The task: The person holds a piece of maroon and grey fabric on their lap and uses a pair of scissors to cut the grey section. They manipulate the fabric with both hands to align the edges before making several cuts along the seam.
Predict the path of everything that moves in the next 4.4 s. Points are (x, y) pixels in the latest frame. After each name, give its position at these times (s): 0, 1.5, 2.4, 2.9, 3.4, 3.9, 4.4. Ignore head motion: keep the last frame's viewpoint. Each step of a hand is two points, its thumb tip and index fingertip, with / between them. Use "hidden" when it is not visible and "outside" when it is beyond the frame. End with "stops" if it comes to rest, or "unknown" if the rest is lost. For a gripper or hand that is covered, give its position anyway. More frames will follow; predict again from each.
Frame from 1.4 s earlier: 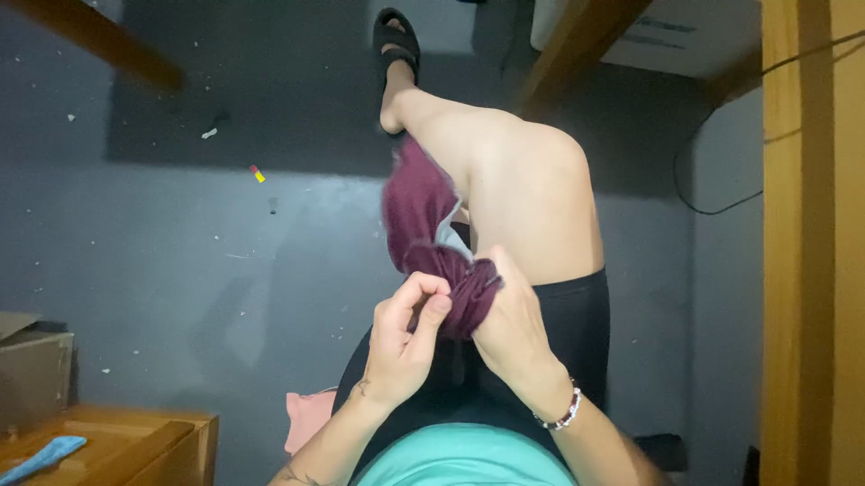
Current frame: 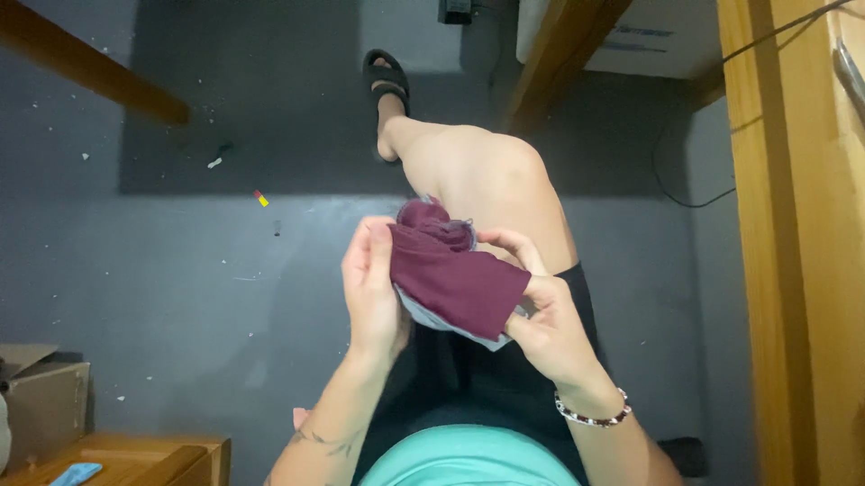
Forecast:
maroon and grey fabric: (453, 277) (557, 230) (477, 262) (530, 241) (467, 271) (494, 227) (492, 247)
left hand: (376, 222)/(405, 238) (426, 304)/(441, 262) (505, 260)/(500, 193) (447, 316)/(468, 264) (446, 288)/(454, 255) (441, 227)/(438, 219) (415, 209)/(429, 211)
right hand: (465, 308)/(459, 299) (608, 177)/(602, 183) (481, 222)/(474, 218) (633, 161)/(619, 161) (474, 281)/(488, 229) (456, 251)/(463, 243) (534, 233)/(523, 242)

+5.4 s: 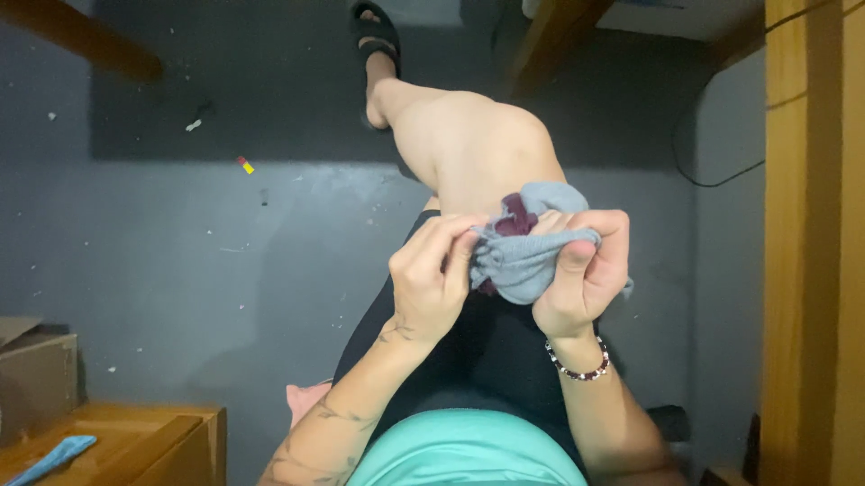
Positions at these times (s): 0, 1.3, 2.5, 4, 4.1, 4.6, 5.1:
maroon and grey fabric: (524, 247) (519, 275) (504, 179) (538, 244) (536, 241) (523, 224) (536, 232)
left hand: (478, 229)/(489, 223) (452, 240)/(481, 235) (360, 186)/(296, 140) (476, 226)/(470, 261) (487, 223)/(480, 257) (482, 244)/(479, 282) (480, 248)/(481, 244)
right hand: (593, 240)/(561, 239) (665, 258)/(658, 240) (605, 142)/(630, 128) (573, 204)/(551, 185) (563, 201)/(555, 182) (548, 237)/(548, 234) (576, 259)/(557, 273)

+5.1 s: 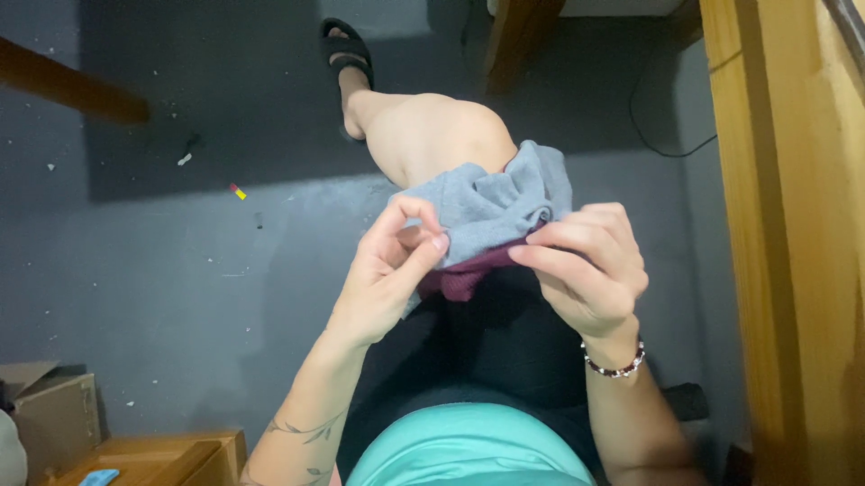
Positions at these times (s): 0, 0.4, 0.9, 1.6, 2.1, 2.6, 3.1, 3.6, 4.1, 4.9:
maroon and grey fabric: (489, 216) (494, 241) (514, 256) (506, 241) (502, 248) (491, 248) (485, 256) (483, 252) (479, 242) (481, 237)
left hand: (441, 239)/(441, 234) (444, 271)/(489, 253) (470, 279)/(498, 262) (472, 256)/(494, 271) (420, 234)/(451, 250) (439, 261)/(460, 272) (442, 323)/(459, 319) (445, 299)/(453, 297) (434, 278)/(441, 285) (436, 258)/(439, 267)
right hand: (526, 236)/(512, 253) (503, 260)/(510, 255) (555, 291)/(547, 309) (518, 274)/(508, 285) (522, 297)/(520, 311) (514, 267)/(517, 282) (558, 299)/(535, 313) (486, 289)/(474, 279) (519, 255)/(509, 265) (480, 298)/(487, 302)

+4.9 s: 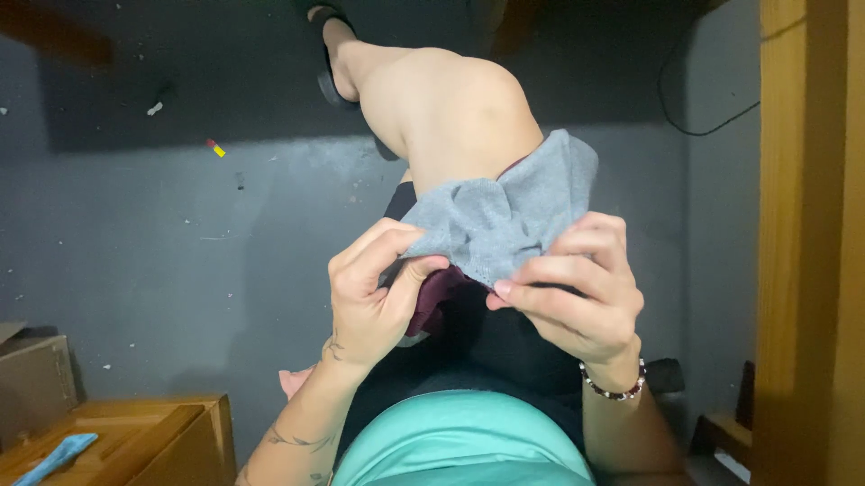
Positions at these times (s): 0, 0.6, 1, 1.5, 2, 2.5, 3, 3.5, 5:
maroon and grey fabric: (493, 223) (493, 224) (489, 220) (489, 222) (489, 223) (491, 223) (493, 222) (497, 210) (488, 193)
left hand: (442, 244)/(444, 254) (476, 293)/(457, 279) (455, 301)/(473, 303) (443, 289)/(473, 300) (467, 288)/(484, 302) (468, 282)/(481, 299) (473, 267)/(491, 268) (456, 245)/(484, 249) (445, 225)/(476, 206)
right hand: (490, 291)/(496, 295) (501, 276)/(508, 295) (515, 272)/(504, 274) (502, 270)/(497, 279) (488, 279)/(491, 282) (552, 254)/(548, 260) (575, 273)/(575, 268) (509, 247)/(529, 269) (502, 255)/(535, 216)

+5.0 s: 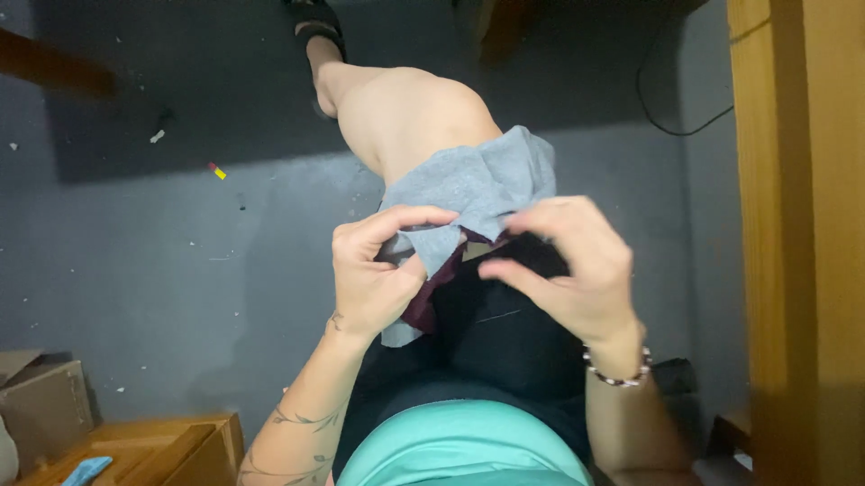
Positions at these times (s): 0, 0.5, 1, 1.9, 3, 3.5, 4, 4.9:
maroon and grey fabric: (462, 209) (465, 200) (458, 206) (465, 210) (469, 210) (489, 235) (456, 214) (460, 202)
left hand: (423, 242)/(450, 222) (443, 245)/(464, 230) (434, 266)/(432, 253) (495, 327)/(464, 235) (455, 229)/(414, 272) (457, 233)/(437, 274) (384, 235)/(406, 251) (427, 230)/(437, 257)
right hand: (479, 269)/(508, 230) (468, 236)/(479, 223) (528, 194)/(526, 198) (489, 244)/(493, 249) (491, 262)/(501, 256) unknown

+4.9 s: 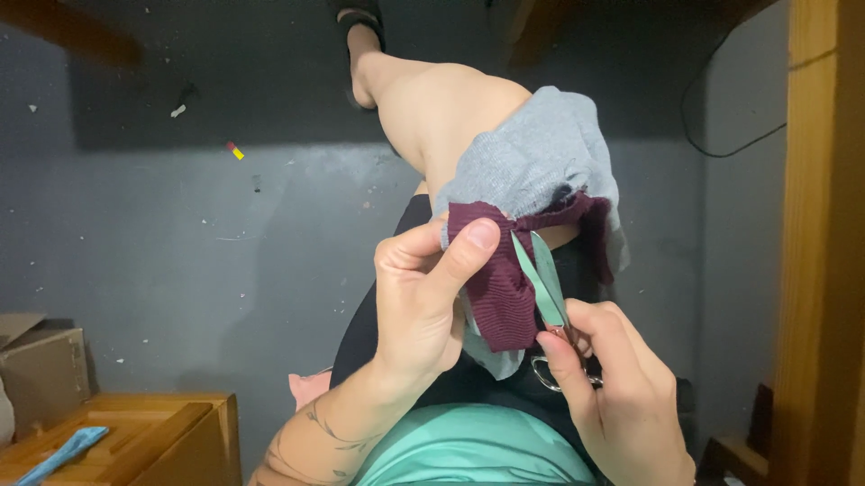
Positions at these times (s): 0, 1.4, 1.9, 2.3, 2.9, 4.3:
maroon and grey fabric: (524, 205) (507, 213) (507, 205) (509, 207) (515, 190) (486, 199)
metal scissors: (554, 317) (561, 237) (560, 229) (545, 240) (535, 236) (539, 192)
left hand: (488, 230)/(494, 258) (488, 223)/(470, 250) (513, 244)/(501, 247) (483, 221)/(482, 225) (478, 229)/(484, 234) (485, 255)/(432, 265)
right hand: (551, 339)/(562, 324) (526, 253)/(532, 254) (522, 252)/(531, 256) (519, 257)/(529, 270) (497, 262)/(556, 269) (494, 210)/(504, 212)

